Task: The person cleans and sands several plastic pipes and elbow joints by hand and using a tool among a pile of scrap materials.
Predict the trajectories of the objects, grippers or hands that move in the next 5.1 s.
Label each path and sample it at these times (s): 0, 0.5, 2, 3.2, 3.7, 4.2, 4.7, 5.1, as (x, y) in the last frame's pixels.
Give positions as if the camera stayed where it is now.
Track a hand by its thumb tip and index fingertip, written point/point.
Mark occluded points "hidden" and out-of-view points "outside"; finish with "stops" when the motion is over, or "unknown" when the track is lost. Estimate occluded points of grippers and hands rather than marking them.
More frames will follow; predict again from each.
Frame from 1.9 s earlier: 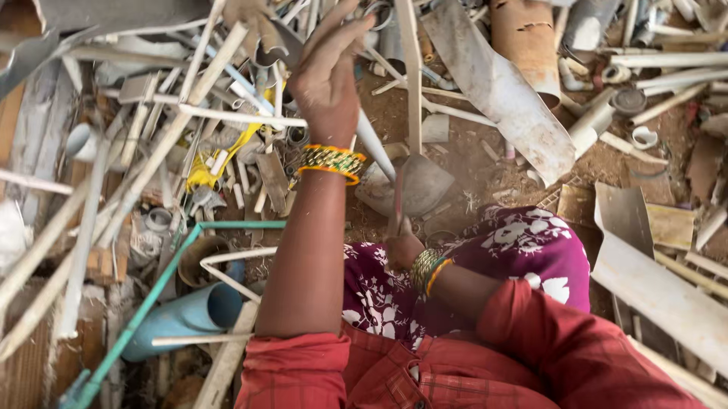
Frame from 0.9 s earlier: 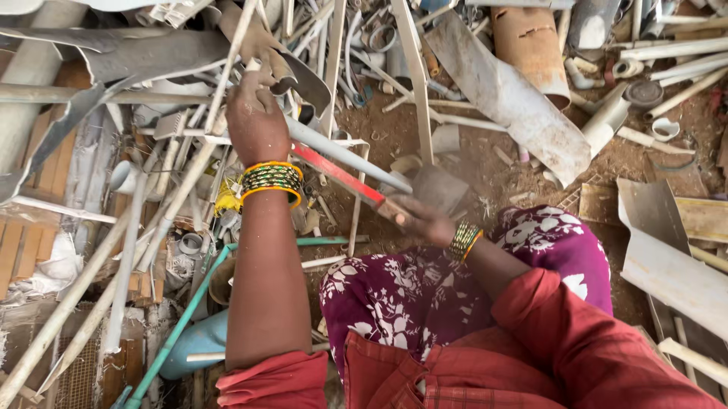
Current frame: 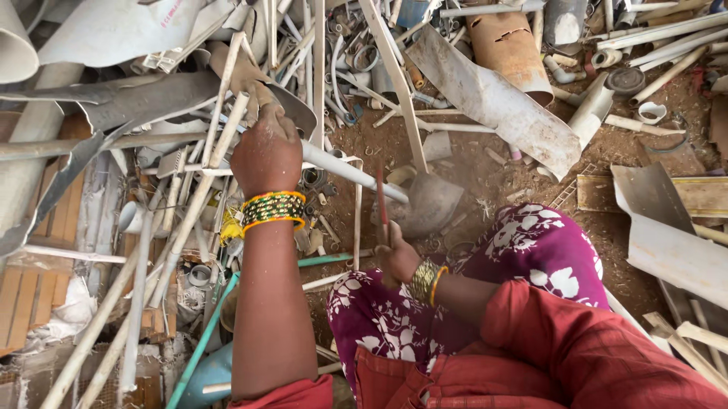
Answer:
long light grey plastic pipe: (330, 165) (338, 163) (336, 163) (322, 178) (321, 184) (313, 196) (299, 193) (303, 189)
red blade tool with wooden handle: (381, 207) (344, 187) (393, 205) (367, 197) (375, 205) (377, 207) (391, 212) (383, 210)
left hand: (283, 113)/(276, 105) (280, 115)/(277, 105) (276, 124)/(278, 98) (232, 158)/(240, 144) (230, 164)/(244, 156) (232, 184)/(225, 169) (182, 186)/(209, 173) (193, 178)/(227, 177)
right hand: (371, 240)/(378, 207) (361, 252)/(368, 215) (374, 229)/(385, 201) (370, 232)/(369, 197) (372, 230)/(368, 197) (373, 234)/(369, 197) (368, 243)/(368, 211) (370, 243)/(368, 208)

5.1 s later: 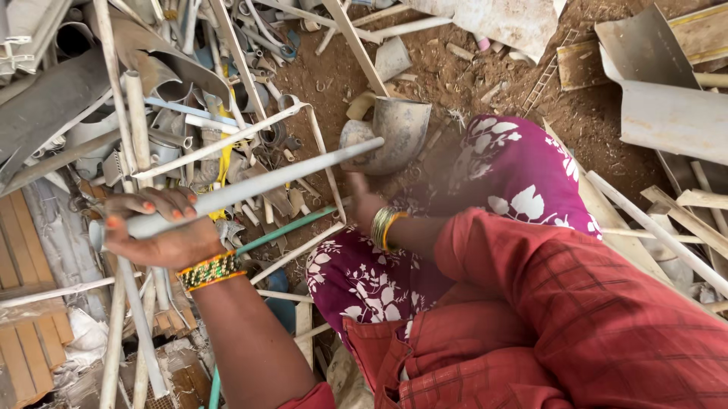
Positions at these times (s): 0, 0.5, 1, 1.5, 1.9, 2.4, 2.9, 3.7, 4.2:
long light grey plastic pipe: (241, 190) (240, 193) (249, 184) (242, 191) (228, 195) (217, 197) (227, 208) (236, 187) (249, 188)
red blade tool with wooden handle: (349, 170) (344, 155) (323, 155) (322, 160) (338, 148) (312, 158) (348, 155) (374, 100) (375, 95)
left hand: (101, 228)/(143, 210) (124, 226)/(162, 218) (212, 166)/(213, 174) (262, 163)/(269, 163) (259, 165)/(265, 164) (252, 170)/(253, 171) (258, 170)/(248, 172) (281, 152)/(268, 148) (289, 150)/(277, 144)
right hand: (345, 210)/(333, 173) (353, 201)/(328, 177) (347, 198)/(337, 154) (383, 206)/(365, 166) (383, 207)/(363, 174) (368, 211)/(357, 188) (367, 189)/(348, 167) (390, 152)/(399, 120) (391, 151)/(401, 117)

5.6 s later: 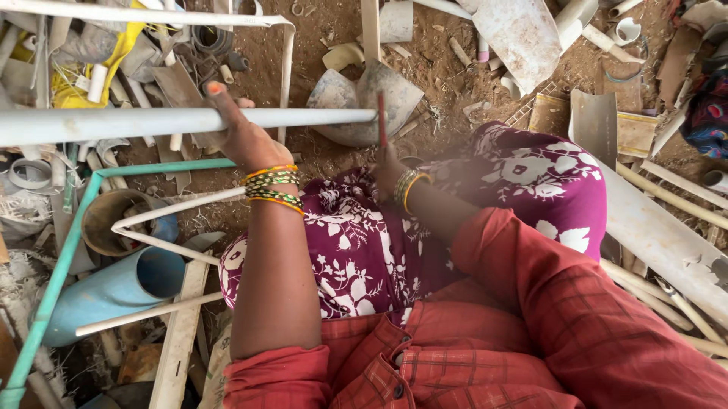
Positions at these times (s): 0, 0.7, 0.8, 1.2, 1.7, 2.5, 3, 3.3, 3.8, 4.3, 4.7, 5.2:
long light grey plastic pipe: (193, 119) (203, 99) (202, 104) (200, 119) (196, 121) (199, 128) (201, 134) (193, 139) (187, 146) (193, 135) (196, 140) (200, 139)
red blade tool with wooden handle: (382, 127) (327, 113) (369, 119) (357, 119) (356, 119) (333, 144) (433, 96) (374, 118) (353, 123) (292, 116) (291, 120) (346, 121)
left hand: (215, 91)/(219, 92) (264, 89)/(258, 92) (262, 88)/(258, 93) (265, 91)/(257, 90) (265, 99)/(254, 99) (248, 103)/(239, 104) (210, 100)/(229, 113) (212, 103)/(229, 118) (236, 113)/(229, 117) (246, 115)/(232, 113) (250, 129)/(230, 118) (254, 131)/(232, 115)
right hand: (364, 183)/(356, 161) (348, 182)/(345, 141) (357, 181)/(351, 143) (348, 171)/(345, 143) (340, 176)/(340, 139) (356, 199)/(349, 172) (443, 116)/(431, 103) (395, 159)/(387, 136) (364, 171)/(354, 140) (347, 175)/(344, 138) (353, 183)/(344, 147) (356, 178)/(354, 143)

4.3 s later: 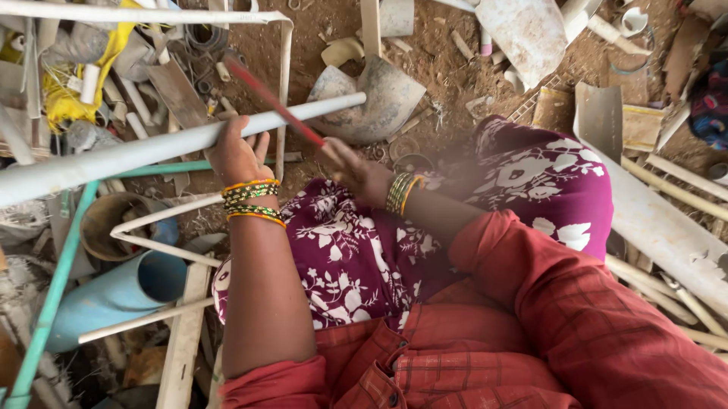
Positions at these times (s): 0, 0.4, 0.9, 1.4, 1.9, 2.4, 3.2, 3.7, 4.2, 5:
long light grey plastic pipe: (188, 141) (191, 146) (195, 145) (195, 139) (198, 134) (204, 139) (203, 140) (203, 132) (203, 136) (201, 127)
red blade tool with wooden handle: (289, 116) (288, 119) (344, 117) (372, 113) (317, 118) (311, 126) (302, 143) (295, 120) (351, 130) (360, 119)
left hand: (240, 118)/(227, 116) (245, 132)/(225, 121) (250, 134)/(227, 119) (246, 130)/(229, 114) (230, 104)/(224, 105) (229, 109)/(217, 116) (221, 106)/(213, 114) (248, 125)/(218, 114) (243, 119)/(218, 113) (232, 108)/(219, 109)
right hand: (348, 174)/(343, 136) (354, 181)/(343, 145) (357, 176)/(354, 140) (352, 172)/(357, 144) (351, 189)/(343, 169) (359, 193)/(348, 181) (352, 205)/(349, 196) (351, 182)/(345, 152) (372, 193)/(359, 167) (355, 184)/(365, 178)

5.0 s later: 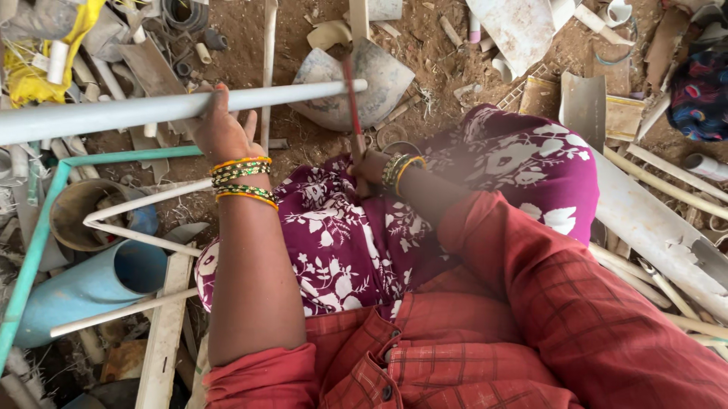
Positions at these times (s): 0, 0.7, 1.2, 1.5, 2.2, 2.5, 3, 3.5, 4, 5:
long light grey plastic pipe: (188, 107) (263, 91) (458, 38) (485, 56) (183, 27) (170, 62) (180, 87) (188, 84) (185, 102) (186, 101)
red blade tool with wooden handle: (353, 110) (460, 36) (652, 11) outside (356, 95) (360, 124) (342, 112) (293, 101) (334, 109) (295, 104)
left hand: (222, 89)/(207, 90) (215, 85)/(225, 95) (317, 78)/(320, 104) (376, 108)/(357, 68) (312, 73)/(298, 66) (274, 76)/(258, 78) (274, 78)/(263, 88) (256, 67)/(255, 86) (259, 67)/(253, 89) (252, 75)/(236, 87)
right hand: (345, 176)/(355, 171) (417, 74)/(425, 58) (538, 25)/outside (468, 80)/(482, 41) (369, 149)/(365, 123) (346, 160)/(347, 133) (340, 165)/(342, 135) (338, 175)/(339, 140) (342, 176)/(346, 137) (336, 176)/(331, 133)

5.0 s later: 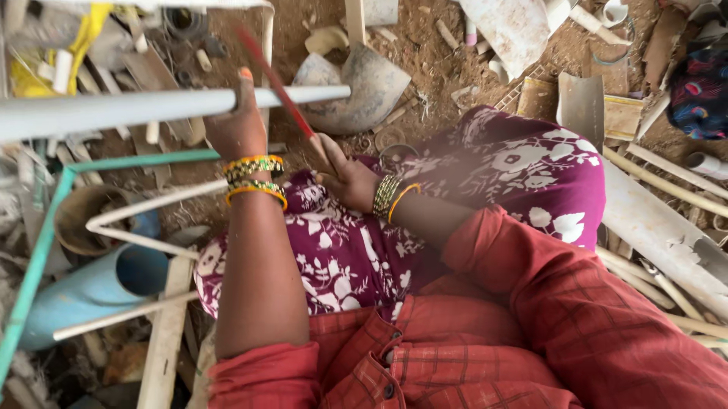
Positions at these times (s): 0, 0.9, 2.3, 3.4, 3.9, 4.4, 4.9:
long light grey plastic pipe: (182, 105) (181, 89) (182, 107) (180, 103) (181, 101) (187, 109) (199, 108)
red blade tool with wooden handle: (291, 105) (294, 94) (402, 56) (330, 120) (259, 92) (298, 102) (319, 101)
left hand: (247, 77)/(231, 90) (240, 77)/(232, 87) (182, 66)/(210, 85) (195, 93)/(149, 98) (201, 69)/(199, 84) (200, 67)/(209, 89) (201, 68)/(213, 91)
right hand: (334, 176)/(328, 133) (337, 167)/(334, 131) (385, 111)/(394, 93) (334, 170)/(335, 130) (325, 171)/(323, 128) (328, 170)/(328, 128) (337, 168)/(339, 128)

